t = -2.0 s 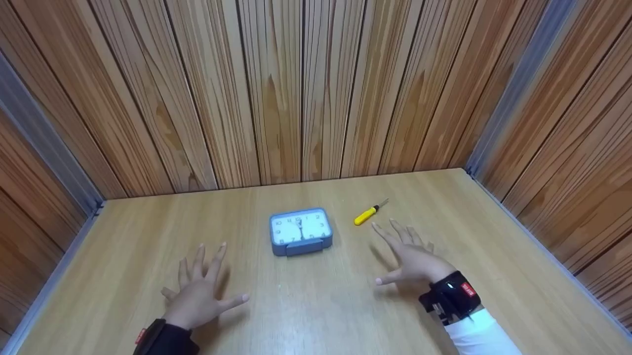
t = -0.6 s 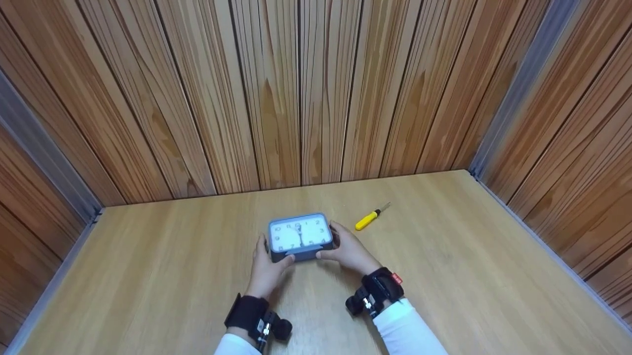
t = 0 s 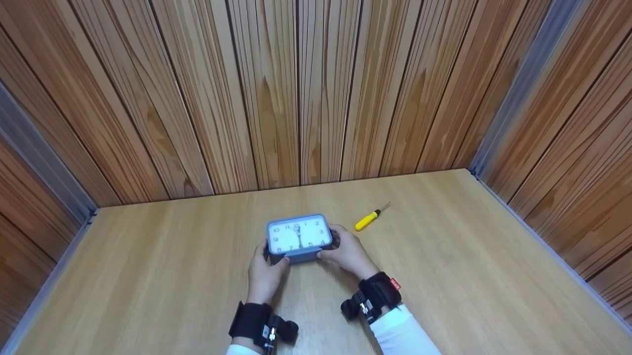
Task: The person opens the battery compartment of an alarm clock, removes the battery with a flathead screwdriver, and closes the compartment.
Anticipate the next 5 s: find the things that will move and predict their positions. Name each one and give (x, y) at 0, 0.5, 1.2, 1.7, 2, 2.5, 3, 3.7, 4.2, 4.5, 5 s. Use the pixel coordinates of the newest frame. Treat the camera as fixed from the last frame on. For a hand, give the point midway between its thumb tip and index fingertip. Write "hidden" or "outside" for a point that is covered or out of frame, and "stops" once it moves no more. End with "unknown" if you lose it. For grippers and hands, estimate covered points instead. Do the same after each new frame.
right hand: (328, 239) (327, 239) (331, 234) (330, 232) (331, 230) (332, 224) (332, 223) (331, 225) (332, 227) (332, 228) (334, 235)

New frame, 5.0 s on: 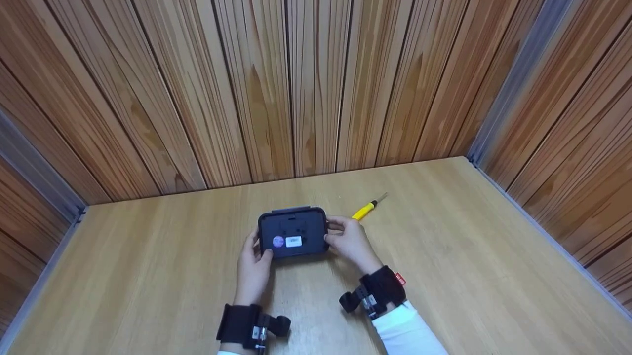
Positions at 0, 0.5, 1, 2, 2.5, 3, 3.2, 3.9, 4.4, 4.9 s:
right hand: (330, 229) (329, 229) (331, 232) (330, 229) (301, 225) (292, 233) (292, 234) (293, 235) (292, 236) (295, 225)

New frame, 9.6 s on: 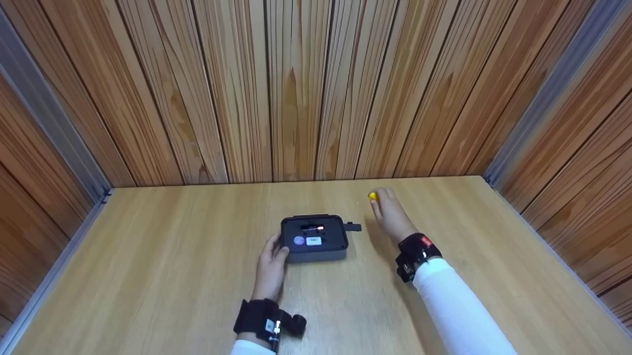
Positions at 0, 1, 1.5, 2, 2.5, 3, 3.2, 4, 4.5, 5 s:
yellow flathead screwdriver: (378, 200) (349, 203) (337, 208) (330, 210) (333, 210) (346, 211) stops
right hand: (375, 199) (354, 187) (335, 197) (328, 203) (331, 199) (354, 195) stops

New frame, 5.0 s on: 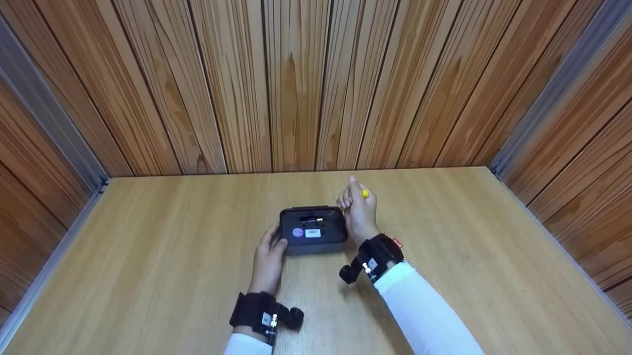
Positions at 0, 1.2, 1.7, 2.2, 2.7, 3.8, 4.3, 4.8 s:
yellow flathead screwdriver: (348, 204) (350, 205) (348, 202) (341, 199) (332, 201) (370, 208) (379, 209) (395, 215)
right hand: (357, 189) (361, 190) (360, 186) (353, 183) (340, 187) (365, 187) (371, 206) (392, 218)

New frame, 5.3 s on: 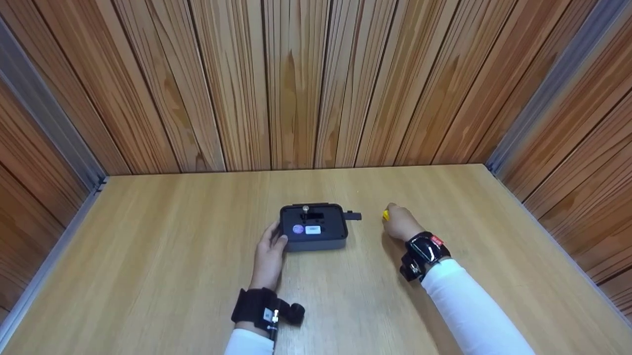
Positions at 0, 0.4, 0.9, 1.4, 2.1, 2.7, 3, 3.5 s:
right hand: (390, 220) (385, 219) (384, 220) (382, 219) (383, 219) (370, 206) (349, 200) (325, 206)

